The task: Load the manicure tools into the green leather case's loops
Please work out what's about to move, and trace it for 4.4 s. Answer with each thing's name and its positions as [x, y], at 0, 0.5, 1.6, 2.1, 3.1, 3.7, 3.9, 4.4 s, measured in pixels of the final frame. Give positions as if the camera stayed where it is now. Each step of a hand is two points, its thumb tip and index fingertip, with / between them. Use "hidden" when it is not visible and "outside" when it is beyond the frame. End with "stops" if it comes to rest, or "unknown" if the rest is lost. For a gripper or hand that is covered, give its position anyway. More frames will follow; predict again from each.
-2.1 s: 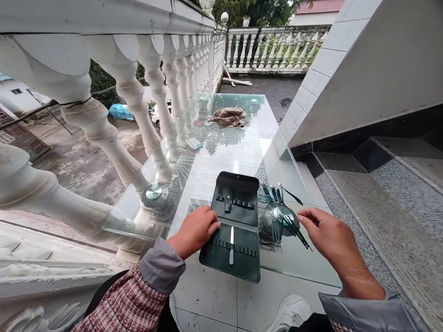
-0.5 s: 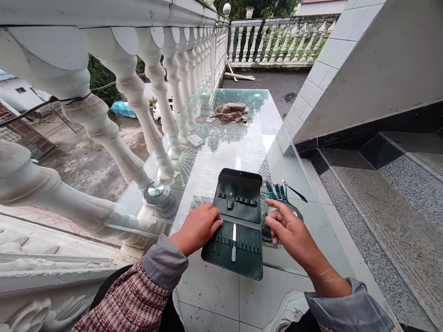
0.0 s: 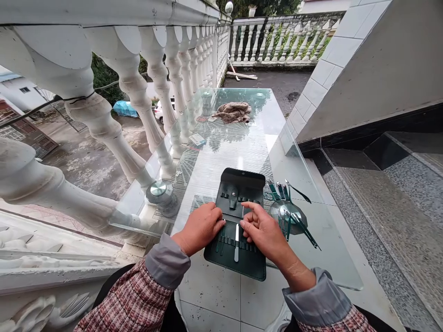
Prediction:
slim green manicure tool with steel tip: [243, 214] [242, 221] [241, 234] [240, 235] stops
right hand: [241, 220]/[240, 206] [242, 225]/[238, 213] [245, 225]/[242, 228] [240, 242]/[246, 242] [247, 261]/[238, 258] [288, 225]/[281, 218] [322, 211]/[319, 212] [294, 223]/[287, 223]

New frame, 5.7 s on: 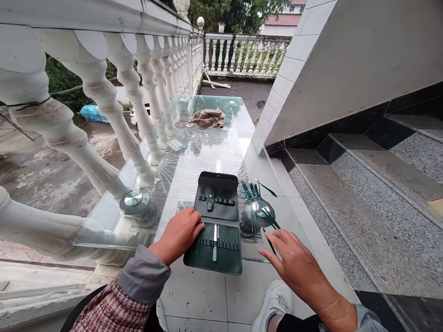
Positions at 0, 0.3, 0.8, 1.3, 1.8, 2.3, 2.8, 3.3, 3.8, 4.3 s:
slim green manicure tool: [270, 243] [270, 256] [263, 253] [245, 233] [240, 229] [238, 229] [236, 233] [235, 237] [235, 241] hidden
left hand: [200, 223]/[197, 227] [201, 223]/[197, 227] [202, 225]/[197, 228] [202, 225]/[196, 228] [202, 224]/[197, 228] [202, 224]/[197, 227] [202, 225]/[197, 228] [203, 226]/[197, 227] [205, 225]/[198, 226] [225, 294]/[234, 251]
right hand: [263, 248]/[263, 236] [263, 260]/[264, 248] [270, 261]/[259, 247] [241, 230]/[239, 215] [237, 219]/[239, 216] [233, 217]/[236, 214] [235, 222]/[235, 229] [235, 229]/[234, 234] [234, 233]/[234, 238] [236, 233]/[235, 238]

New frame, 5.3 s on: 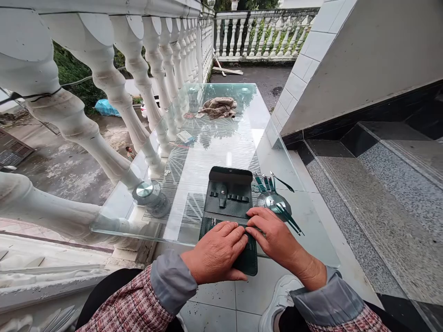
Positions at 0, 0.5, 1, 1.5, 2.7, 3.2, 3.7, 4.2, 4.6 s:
slim green manicure tool with flat tip: hidden hidden [281, 208] [281, 209] [278, 207] [264, 211] [249, 222] [248, 229] [246, 229]
left hand: [250, 285]/[249, 238] [252, 273]/[247, 233] [225, 221]/[228, 219] stops
right hand: [250, 226]/[248, 230] [309, 207]/[307, 202] [289, 214]/[287, 217] [289, 213]/[288, 219] [289, 214]/[287, 217] [267, 211]/[264, 203] [248, 222]/[248, 205] [251, 217]/[249, 209] [247, 217]/[245, 217]

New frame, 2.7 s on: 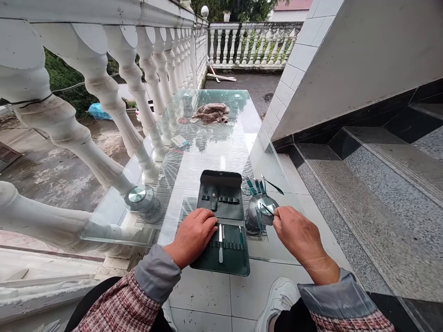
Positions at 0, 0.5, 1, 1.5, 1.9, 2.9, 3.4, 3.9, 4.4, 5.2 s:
slim green manicure tool with flat tip: [269, 210] [254, 214] [241, 225] [240, 232] [238, 232] [239, 240] stops
slim green manicure pick: hidden hidden hidden hidden hidden [284, 224] [279, 214] [277, 214] [274, 214] [271, 211]
right hand: [279, 216]/[277, 219] [257, 214]/[254, 206] [239, 225]/[239, 209] [242, 220]/[241, 212] [238, 220]/[237, 220] [289, 203]/[289, 199] [282, 217]/[279, 216] [282, 217]/[280, 221] [280, 216]/[279, 221] [275, 213]/[278, 219]

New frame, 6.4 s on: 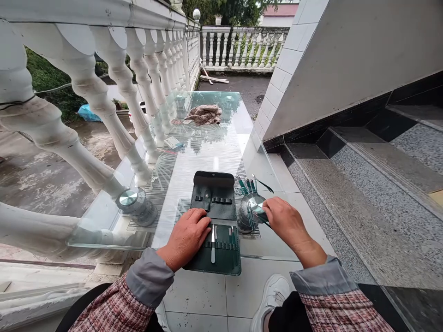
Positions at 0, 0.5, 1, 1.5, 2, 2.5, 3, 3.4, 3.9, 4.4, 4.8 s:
slim green manicure pick: [271, 221] [272, 220] [297, 224] [273, 218] [235, 224] [229, 229] [226, 233] [226, 237] stops
thin dark green manicure tool: [271, 228] [271, 228] [271, 228] [271, 228] [271, 228] [271, 228] [271, 228] [271, 228] [271, 228] [261, 217] [261, 218]
right hand: [266, 207]/[265, 211] [273, 218]/[277, 225] [301, 227]/[300, 224] [273, 212]/[271, 199] [235, 212]/[236, 208] [229, 216]/[227, 213] [227, 222]/[226, 227] [230, 229]/[224, 233] [265, 206]/[264, 208] [266, 217]/[265, 221] [271, 219]/[266, 223]

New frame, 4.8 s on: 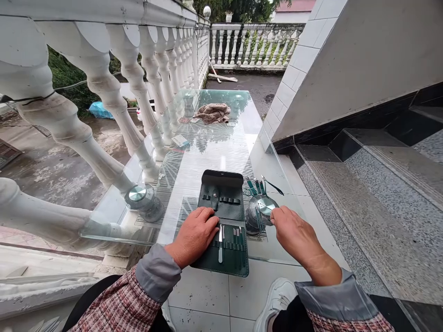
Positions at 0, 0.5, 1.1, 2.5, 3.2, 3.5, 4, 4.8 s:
thin dark green manicure tool: [270, 219] [269, 217] [271, 214] [277, 256] [247, 234] [237, 229] [240, 226] [236, 229]
right hand: [280, 221]/[275, 225] [275, 217]/[273, 221] [275, 211]/[274, 215] [279, 259]/[277, 258] [247, 224]/[249, 215] [235, 215]/[238, 210] [240, 210]/[242, 208] [242, 214]/[243, 211]

